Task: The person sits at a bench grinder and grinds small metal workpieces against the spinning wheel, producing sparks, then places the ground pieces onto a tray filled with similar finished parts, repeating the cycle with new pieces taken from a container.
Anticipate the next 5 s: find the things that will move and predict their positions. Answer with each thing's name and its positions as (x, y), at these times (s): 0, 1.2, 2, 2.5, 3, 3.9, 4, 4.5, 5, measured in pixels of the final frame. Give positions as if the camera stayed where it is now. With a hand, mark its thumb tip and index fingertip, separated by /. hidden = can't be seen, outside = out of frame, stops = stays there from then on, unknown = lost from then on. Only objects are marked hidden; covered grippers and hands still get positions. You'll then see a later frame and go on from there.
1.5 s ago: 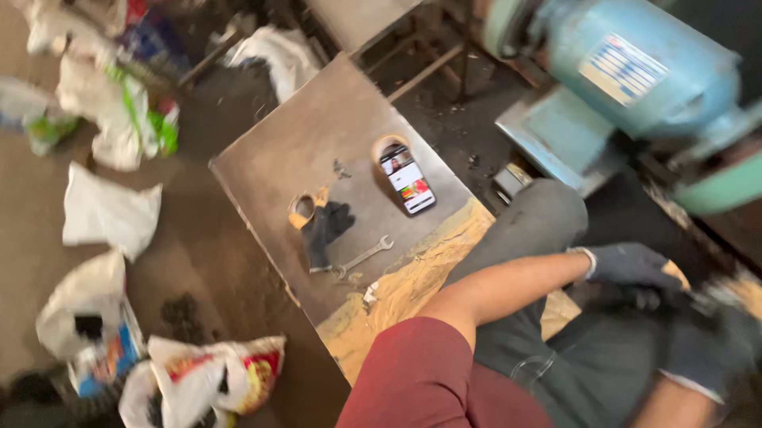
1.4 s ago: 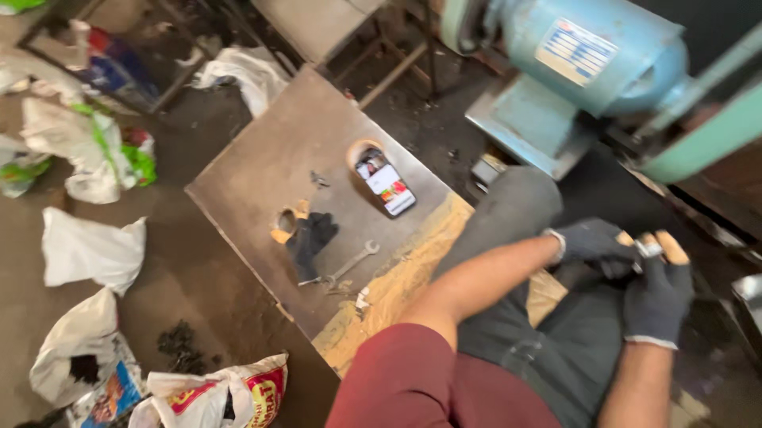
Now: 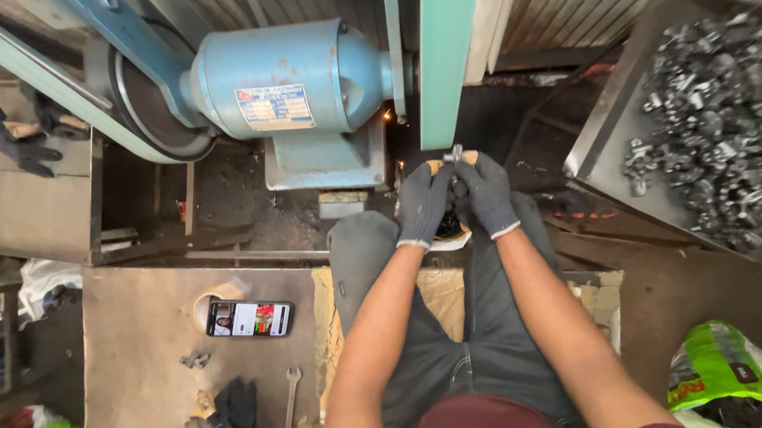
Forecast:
small metal workpiece: (454, 156) (446, 156) (436, 169) (444, 162) (449, 154) hidden hidden hidden hidden
small metal workpiece: hidden hidden hidden hidden hidden hidden (471, 215) (465, 204) (442, 187)
left hand: (446, 165)/(444, 167) (444, 162)/(439, 171) (429, 175)/(422, 177) (438, 172)/(428, 183) (444, 160)/(438, 165) (480, 217)/(475, 201) (473, 226)/(461, 215) (462, 216)/(468, 203) (440, 199)/(437, 188)
right hand: (457, 166)/(452, 164) (460, 157)/(459, 151) (448, 173)/(443, 175) (458, 169)/(453, 166) (458, 158)/(452, 154) (509, 201)/(506, 190) (485, 202)/(483, 196) (470, 217)/(475, 189) (448, 202)/(446, 178)

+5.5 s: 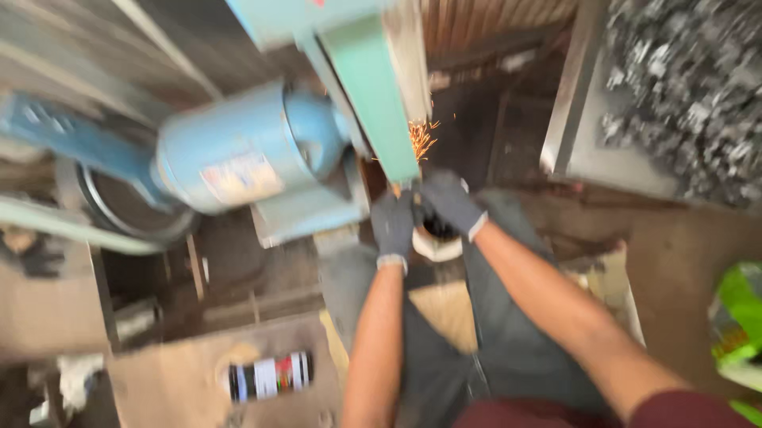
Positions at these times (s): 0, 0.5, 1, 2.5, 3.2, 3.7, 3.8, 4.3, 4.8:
small metal workpiece: (412, 185) (425, 179) (427, 193) (436, 173) (435, 176) (421, 197) (414, 183) (424, 185) (421, 175)
left hand: (409, 195)/(406, 206) (422, 192)/(416, 193) (420, 202)/(411, 188) (428, 188)/(427, 195) (423, 182)/(426, 187) (417, 201)/(413, 198) (411, 193)/(407, 201) (419, 191)/(412, 203) (418, 187)/(412, 190)
right hand: (417, 195)/(416, 194) (434, 184)/(426, 180) (432, 202)/(430, 188) (446, 179)/(444, 173) (443, 183)/(435, 173) (432, 194)/(427, 194) (426, 188)/(422, 189) (440, 187)/(433, 183) (437, 178)/(433, 173)

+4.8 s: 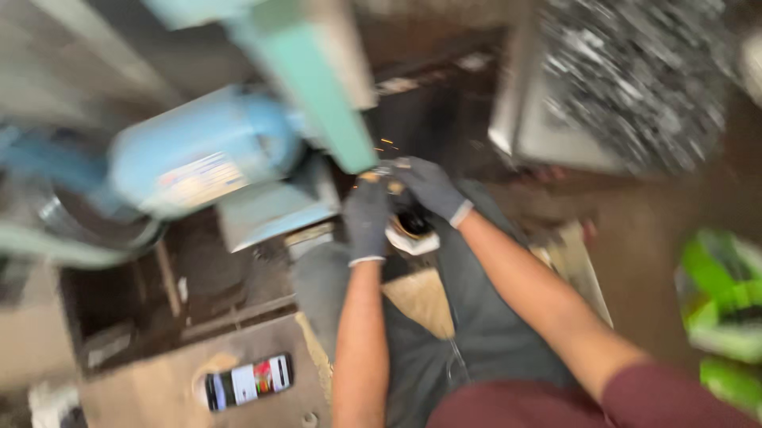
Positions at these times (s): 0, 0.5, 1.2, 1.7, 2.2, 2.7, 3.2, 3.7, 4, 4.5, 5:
small metal workpiece: hidden hidden (405, 202) (371, 181) (377, 176) (389, 184) (376, 177) (397, 180) (392, 188) (373, 179) (387, 167)
left hand: (382, 180)/(377, 185) (429, 209)/(418, 210) (406, 211)/(398, 211) (373, 190)/(373, 195) (381, 192)/(381, 200) (387, 186)/(376, 177) (375, 185)/(378, 186) (384, 181)/(386, 183) (383, 195)/(379, 180) (376, 184)/(378, 186) (384, 173)/(382, 187)
right hand: (400, 171)/(396, 167) (540, 110)/(542, 108) (409, 209)/(400, 192) (380, 187)/(373, 183) (390, 186)/(384, 179) (400, 185)/(397, 177) (390, 176)/(391, 180) (404, 179)/(407, 176) (403, 193)/(395, 191) (388, 175)/(388, 177) (397, 162)/(392, 166)

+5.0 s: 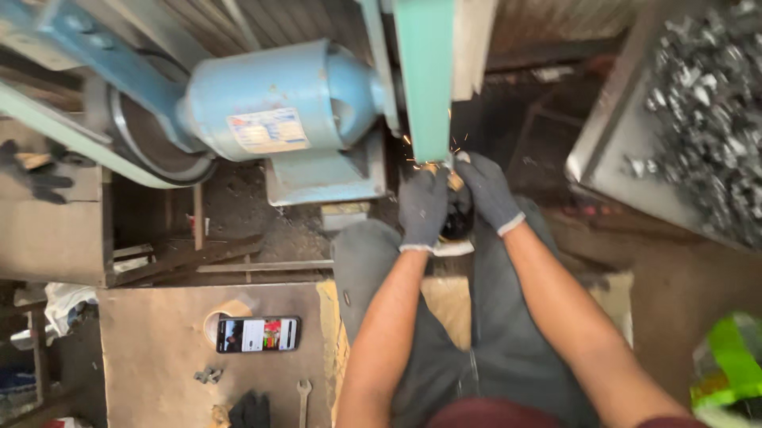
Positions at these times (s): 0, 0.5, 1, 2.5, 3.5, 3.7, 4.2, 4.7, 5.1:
small metal workpiece: hidden hidden hidden (432, 173) (452, 179) (443, 184) (450, 168) (442, 192) (428, 175)
left hand: (442, 169)/(435, 181) (459, 207)/(451, 201) (485, 214)/(482, 209) (430, 182)/(425, 193) (443, 189)/(442, 179) (438, 181)/(430, 184) (440, 177)/(437, 176) (436, 198)/(430, 182) (428, 176)/(425, 182)
right hand: (459, 160)/(452, 163) (592, 164)/(596, 148) (547, 158)/(548, 143) (437, 179)/(435, 180) (454, 188)/(451, 179) (450, 180)/(447, 185) (455, 175)/(454, 169) (452, 194)/(445, 192) (441, 173)/(439, 173)

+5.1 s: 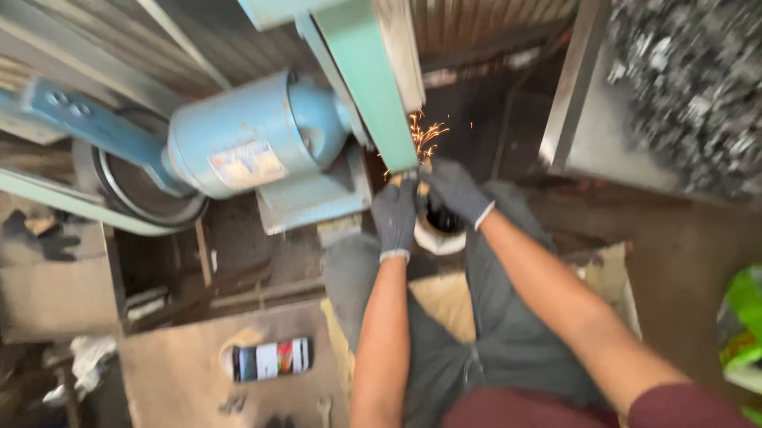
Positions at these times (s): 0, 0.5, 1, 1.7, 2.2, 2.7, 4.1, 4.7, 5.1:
small metal workpiece: (411, 175) (424, 158) hidden hidden hidden hidden hidden hidden hidden
small metal workpiece: hidden hidden hidden hidden hidden (410, 167) (429, 178) (433, 157) (431, 180)
left hand: (410, 175)/(410, 182) (419, 167)/(414, 176) (432, 196)/(428, 191) (466, 211)/(463, 189) (450, 199)/(442, 191) (412, 179)/(407, 187) (423, 181)/(417, 178) (421, 169)/(421, 175) (421, 187)/(418, 171)
right hand: (423, 171)/(422, 171) (434, 158)/(428, 162) (559, 135)/(563, 129) (473, 212)/(465, 193) (443, 220)/(432, 207) (418, 172)/(414, 173) (434, 178)/(431, 180) (439, 164)/(439, 159) (439, 183)/(433, 182)

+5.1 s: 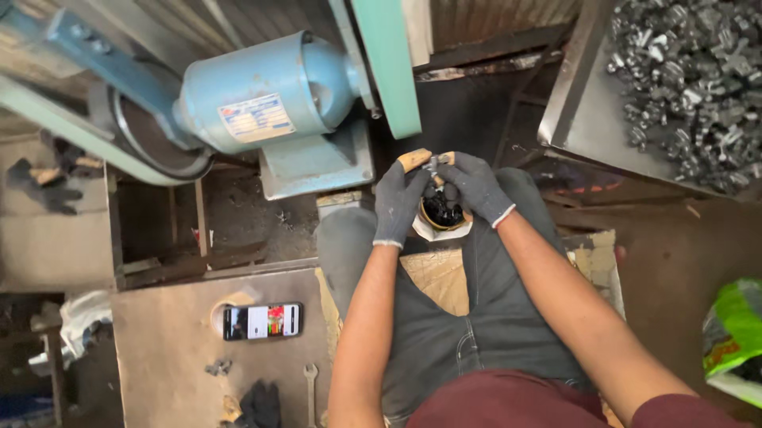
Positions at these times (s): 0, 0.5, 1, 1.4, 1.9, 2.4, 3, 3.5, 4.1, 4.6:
small metal workpiece: (432, 165) (415, 152) (427, 145) hidden hidden hidden hidden hidden hidden hidden
small metal workpiece: hidden hidden hidden hidden hidden (451, 181) (416, 166) (418, 154) (426, 152) (423, 160)
left hand: (422, 170)/(420, 155) (411, 157)/(418, 167) (424, 158)/(421, 155) (432, 179)/(428, 175) (473, 195)/(461, 197) (455, 194)/(449, 183) (415, 170)/(413, 175) (417, 166)/(413, 172) (424, 156)/(415, 151) (420, 160)/(412, 172)
right hand: (440, 169)/(434, 169) (423, 150)/(422, 151) (434, 144)/(427, 147) (520, 143)/(524, 129) (584, 137)/(596, 123) (456, 181)/(460, 162) (421, 171)/(414, 164) (423, 161)/(418, 156) (436, 159)/(434, 151) (433, 159)/(430, 162)

